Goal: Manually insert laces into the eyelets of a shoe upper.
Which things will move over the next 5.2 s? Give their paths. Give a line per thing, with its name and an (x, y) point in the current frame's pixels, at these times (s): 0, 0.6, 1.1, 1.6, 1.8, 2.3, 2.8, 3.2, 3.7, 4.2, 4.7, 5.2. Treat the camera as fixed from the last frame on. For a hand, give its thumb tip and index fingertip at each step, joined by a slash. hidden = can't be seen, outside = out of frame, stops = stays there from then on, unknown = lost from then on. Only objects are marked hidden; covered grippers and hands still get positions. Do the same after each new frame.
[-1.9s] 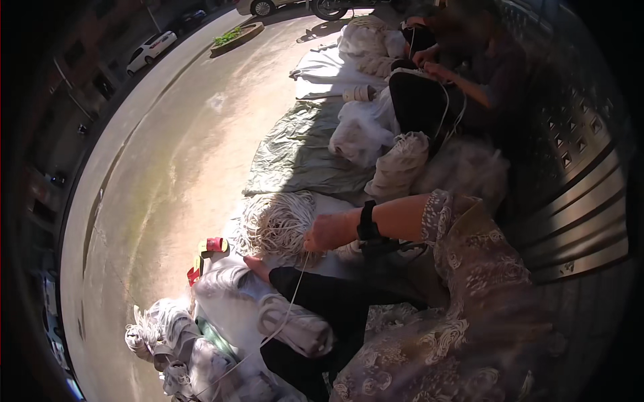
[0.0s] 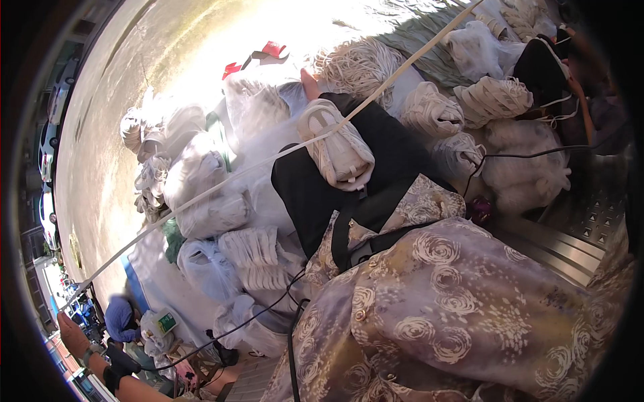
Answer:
white shoelace: (337, 127) (320, 138) (332, 124) (329, 122) (329, 122) (322, 140) (318, 140) (316, 137) stops
left hand: (62, 312)/(60, 310) (249, 213)/(251, 223) (340, 143)/(337, 138) (332, 143)/(330, 136) (332, 144)/(331, 136) (259, 166)/(264, 165) (305, 148)/(305, 147) (308, 141)/(303, 134) (309, 138)/(303, 130) (313, 136)/(308, 132) (329, 154)/(309, 137) (320, 153)/(312, 150)
right hand: (513, 12)/(520, 21) (403, 104)/(413, 115) (342, 123)/(346, 125) (336, 126)/(339, 129) (338, 125)/(338, 125) (335, 128)/(337, 127) (340, 146)/(335, 145) (337, 149)/(328, 142) (336, 151)/(325, 133) (335, 149)/(326, 130) (334, 145)/(326, 131) (325, 145)/(324, 131)

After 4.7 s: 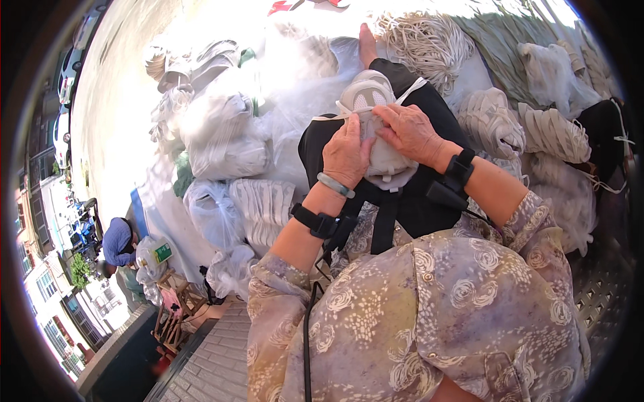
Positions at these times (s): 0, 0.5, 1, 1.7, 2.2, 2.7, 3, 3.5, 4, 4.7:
white shoelace: (363, 111) (362, 112) (363, 118) (356, 118) (359, 117) (358, 110) (355, 113) (370, 126) (364, 131) (383, 105)
left hand: (373, 141)/(355, 115) (363, 135)/(354, 127) (360, 141)/(354, 130) (358, 133)/(350, 130) (352, 133)/(352, 124) (358, 125)/(363, 120) (358, 130)/(364, 126) (359, 130)/(344, 114) (356, 128)/(347, 105) (358, 130)/(356, 121)
right hand: (382, 132)/(377, 113) (372, 129)/(375, 113) (370, 135)/(373, 117) (365, 130)/(367, 114) (370, 128)/(369, 112) (368, 125)/(366, 119) (370, 134)/(373, 133) (458, 194)/(472, 193) (380, 159)/(394, 173) (521, 221)/(527, 224)

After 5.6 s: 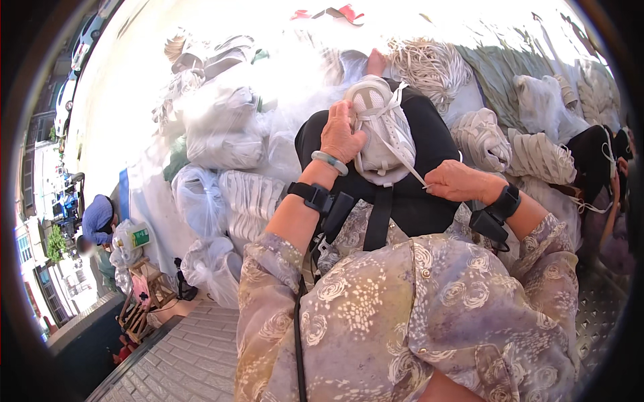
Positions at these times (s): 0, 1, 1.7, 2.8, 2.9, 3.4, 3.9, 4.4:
white shoe upper stack: (380, 131) (379, 130) (383, 131) (384, 131) (384, 130) (374, 126) (372, 117) (377, 122)
white shoelace: (375, 117) (387, 113) (390, 110) (388, 103) (389, 103) (379, 103) (375, 107) (361, 116)
left hand: (360, 131)/(350, 105) (385, 128)/(342, 90) (386, 123)/(344, 87) (378, 124)/(379, 120) (378, 123)/(379, 119) (371, 115)/(369, 113) (368, 158)/(357, 158) (160, 257)/(165, 266)
right hand: (431, 192)/(438, 190) (397, 127)/(398, 108) (395, 126)/(397, 118) (389, 122)/(389, 121) (387, 122)/(387, 121) (380, 122)/(382, 117) (385, 121)/(385, 111) (383, 126)/(390, 110)

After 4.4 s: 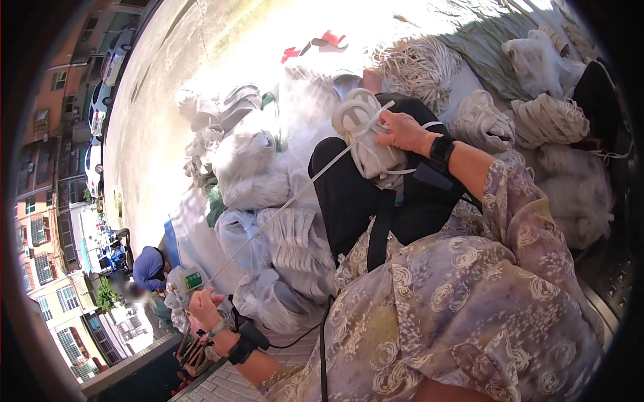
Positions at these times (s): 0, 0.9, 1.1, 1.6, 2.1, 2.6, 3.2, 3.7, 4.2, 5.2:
white shoe upper stack: (369, 138) (369, 124) stops
white shoelace: (359, 136) (370, 135) (380, 126) (377, 134) (372, 135) (380, 140) (467, 147) (501, 126) (472, 141) (380, 135)
left hand: (207, 292)/(212, 298) (351, 140)/(350, 137) (376, 134)/(372, 127) (377, 141)/(374, 129) (370, 143)/(370, 130) (372, 153)/(373, 139) (395, 138)/(395, 132) (430, 170)/(420, 179) (420, 169)/(410, 175) (420, 169)/(413, 184)
right hand: (375, 141)/(379, 123) (387, 144)/(381, 139) (389, 136)/(383, 139) (386, 138)/(377, 141) (382, 140)/(372, 146) (373, 147)/(369, 155) (375, 106)/(370, 109) unknown

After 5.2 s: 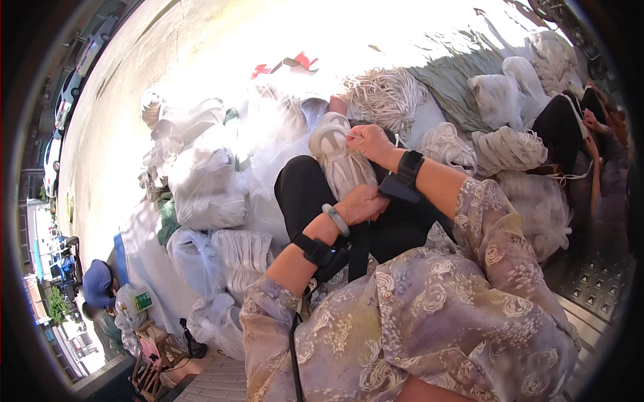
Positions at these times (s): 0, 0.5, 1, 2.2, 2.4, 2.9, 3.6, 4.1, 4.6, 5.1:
white shoelace: (347, 166) (329, 160) (339, 177) (378, 145) (347, 184) (337, 176) (335, 179) (337, 181) (343, 175) (344, 169)
left hand: (387, 199)/(378, 214) (366, 213)/(359, 216) (382, 221)/(378, 217) (371, 231)/(362, 229) (387, 225)/(376, 224) (386, 196)/(379, 206) (384, 206)/(374, 213) (398, 216)/(374, 229) (405, 214)/(404, 212) (350, 237)/(350, 229)
right hand: (346, 143)/(347, 142) (332, 166)/(328, 162) (331, 151)/(332, 146) (306, 169)/(304, 163) (328, 159)/(328, 159) (324, 152)/(327, 148) (319, 159)/(319, 158) (320, 155)/(324, 150) (360, 186)/(344, 170) (409, 179)/(410, 174)

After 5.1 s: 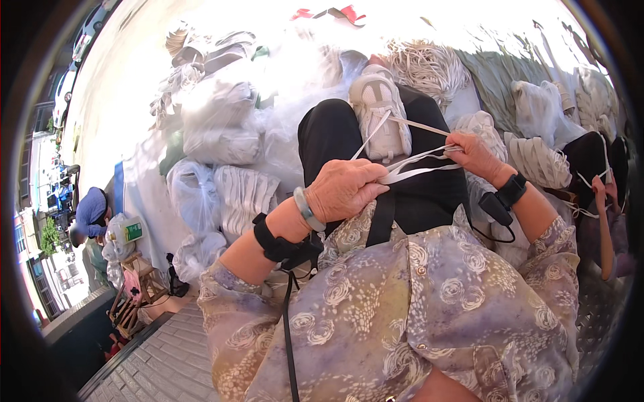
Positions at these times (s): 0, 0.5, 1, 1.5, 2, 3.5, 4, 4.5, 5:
white shoelace: (389, 118) (374, 117) (395, 112) (380, 107) (361, 109) (386, 104) (383, 104) (378, 108) (373, 109)
left hand: (381, 190)/(383, 181) (241, 184)/(238, 179) (381, 136)/(381, 125) (237, 140)/(240, 137) (108, 161)/(109, 154) (384, 133)/(382, 128) (386, 133)/(381, 130) (355, 108)/(357, 110) (351, 114)/(357, 120)
right hand: (450, 152)/(450, 147) (458, 129)/(457, 120) (429, 117)/(428, 114) (487, 90)/(487, 91) (478, 46)/(481, 53) (401, 105)/(401, 112) (401, 106)/(401, 107) (402, 111)/(410, 114) (374, 137)/(381, 145)

